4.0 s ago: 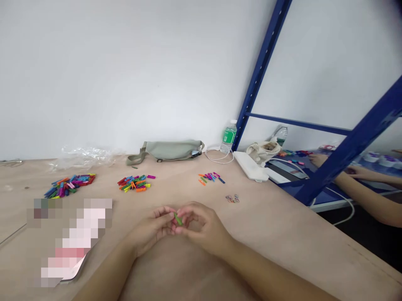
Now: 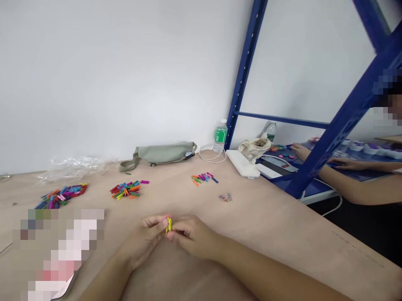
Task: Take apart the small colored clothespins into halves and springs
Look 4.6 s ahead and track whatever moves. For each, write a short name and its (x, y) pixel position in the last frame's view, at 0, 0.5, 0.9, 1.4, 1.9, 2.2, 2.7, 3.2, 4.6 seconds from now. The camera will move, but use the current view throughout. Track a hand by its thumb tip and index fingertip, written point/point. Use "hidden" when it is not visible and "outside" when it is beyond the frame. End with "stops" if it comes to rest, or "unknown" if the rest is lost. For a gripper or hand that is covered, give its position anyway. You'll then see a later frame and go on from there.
yellow clothespin half: (168, 227) (167, 232) (167, 234) (167, 239) (159, 215) (159, 214) (166, 224) (171, 235) (171, 235)
yellow clothespin half: (170, 224) (170, 229) (170, 230) (170, 232) (178, 212) (184, 200) (181, 202) (170, 213) (170, 220)
left hand: (168, 220)/(173, 223) (167, 224)/(171, 225) (168, 225)/(170, 225) (169, 227)/(170, 230) (156, 208)/(159, 205) (156, 207)/(159, 204) (168, 216)/(173, 214) (171, 220)/(176, 219) (168, 224)/(168, 235)
right hand: (171, 232)/(176, 241) (171, 239)/(173, 246) (172, 238)/(166, 241) (174, 239)/(165, 242) (179, 219)/(187, 227) (184, 204)/(187, 215) (182, 205)/(186, 219) (173, 218)/(173, 230) (171, 228)/(171, 242)

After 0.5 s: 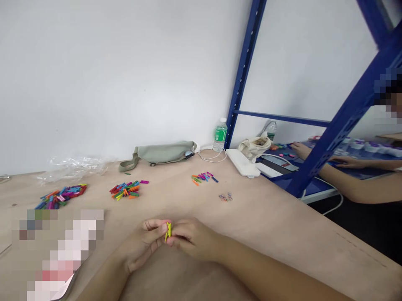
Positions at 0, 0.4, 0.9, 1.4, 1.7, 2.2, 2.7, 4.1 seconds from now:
yellow clothespin half: (167, 232) (167, 234) (167, 239) (159, 215) (159, 214) (166, 225) (171, 235) (171, 235)
yellow clothespin half: (170, 229) (170, 230) (170, 232) (178, 213) (184, 200) (181, 202) (170, 214) (170, 220)
left hand: (167, 225)/(171, 226) (168, 225)/(170, 226) (169, 227)/(170, 231) (156, 208)/(159, 206) (156, 208)/(159, 205) (168, 217)/(173, 214) (171, 221)/(176, 220) (168, 225)/(168, 236)
right hand: (171, 240)/(173, 246) (172, 239)/(166, 242) (174, 240)/(165, 243) (179, 219)/(187, 227) (184, 204)/(187, 215) (182, 206)/(186, 219) (173, 218)/(173, 230) (171, 229)/(171, 243)

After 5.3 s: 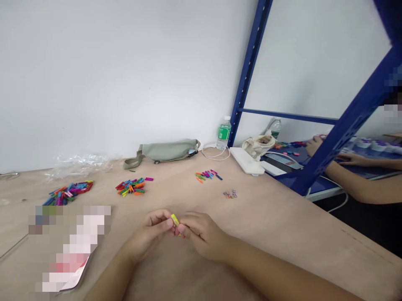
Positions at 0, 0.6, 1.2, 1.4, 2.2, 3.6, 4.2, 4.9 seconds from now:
yellow clothespin half: (178, 230) (178, 230) (178, 230) (179, 227) (182, 217) (194, 181) stops
yellow clothespin half: (175, 220) (185, 199) (178, 216) (174, 223) (183, 214) (196, 177) stops
small metal spring: (174, 223) (174, 210) (161, 201) (162, 200) (164, 205) hidden hidden hidden
left hand: (174, 221)/(176, 224) (173, 210)/(177, 210) (161, 203)/(160, 198) (162, 204)/(162, 197) (164, 205)/(166, 205) (157, 202)/(157, 196) (139, 195)/(140, 184) (167, 204)/(167, 201)
right hand: (182, 226)/(177, 234) (188, 204)/(189, 216) (183, 220)/(191, 227) (179, 228)/(184, 235) (188, 217)/(180, 217) (220, 192)/(214, 192) (207, 200)/(202, 200) (205, 202)/(199, 201)

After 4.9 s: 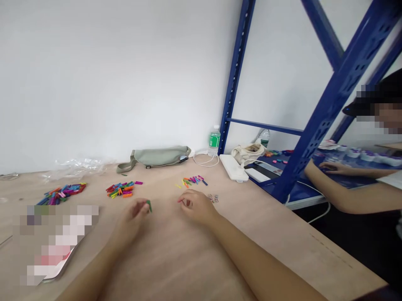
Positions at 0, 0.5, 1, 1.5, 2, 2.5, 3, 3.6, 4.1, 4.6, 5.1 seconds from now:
dark green clothespin half: (149, 206) (156, 214) (154, 211) (154, 219) (154, 224) (154, 225) (151, 220) (149, 221) (148, 217) (149, 218) (150, 219)
dark green clothespin half: (150, 206) (156, 214) (154, 210) (155, 219) (154, 223) (155, 224) (155, 229) (174, 185) (174, 183) stops
left hand: (148, 204)/(150, 202) (154, 213)/(156, 211) (153, 212)/(155, 212) (154, 213)/(155, 222) (154, 217)/(154, 225) (155, 218)/(157, 222) (152, 212)/(154, 216) (151, 212)/(153, 213) (148, 208)/(151, 209) (153, 211)/(157, 213) (154, 213)/(157, 214)
right hand: (184, 204)/(179, 203) (162, 217)/(159, 207) (155, 216)/(161, 219) (154, 225)/(158, 238) (154, 233)/(159, 241) (157, 230)/(157, 234) (156, 234)/(164, 238) (175, 189)/(179, 192) (164, 190)/(166, 190) (156, 219)/(159, 221) (157, 217)/(158, 218)

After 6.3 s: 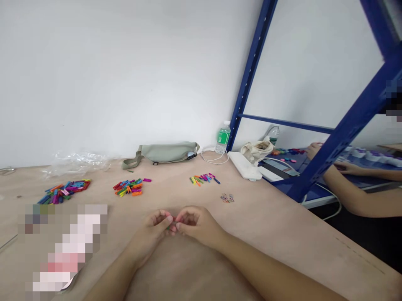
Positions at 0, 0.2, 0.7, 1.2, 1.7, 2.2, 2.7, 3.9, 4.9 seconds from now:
orange clothespin half: hidden hidden hidden hidden hidden hidden hidden (165, 214) (170, 222)
orange clothespin half: hidden hidden hidden hidden hidden hidden hidden (167, 213) (173, 221)
small metal spring: (175, 221) (176, 220) (175, 220) (175, 222) (177, 227) (214, 197) hidden hidden hidden
left hand: (172, 215)/(173, 216) (174, 218)/(177, 220) (173, 218)/(174, 219) (172, 218)/(173, 221) (174, 221)/(174, 224) (171, 214)/(171, 218) (167, 210)/(168, 211) (164, 208)/(169, 209) (174, 216)/(181, 220)
right hand: (178, 224)/(177, 223) (178, 218)/(174, 215) (178, 220)/(178, 218) (179, 223)/(177, 222) (182, 228)/(182, 234) (215, 199)/(218, 204) (191, 210)/(196, 205) (177, 217)/(177, 212) (175, 227)/(179, 240)

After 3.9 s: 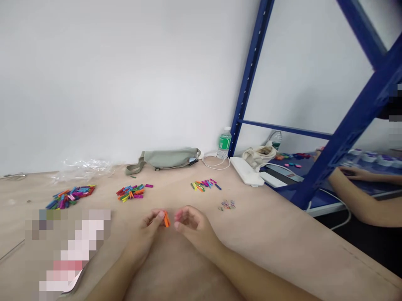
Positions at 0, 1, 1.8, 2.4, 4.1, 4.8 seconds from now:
orange clothespin half: (166, 220) (171, 229) (167, 224) (173, 236) (195, 187) (195, 187)
orange clothespin half: (168, 219) (174, 227) (193, 197) (195, 189) stops
magenta clothespin: (149, 186) (149, 186) (149, 186) (149, 186) (149, 186) (158, 187)
left hand: (165, 213)/(170, 215) (174, 222)/(181, 226) (164, 215)/(169, 214) (172, 223)/(174, 227) (164, 220)/(166, 214) (160, 187)/(163, 188)
right hand: (176, 223)/(178, 218) (175, 233)/(179, 246) (193, 198)/(196, 206) (174, 229)/(174, 237) unknown

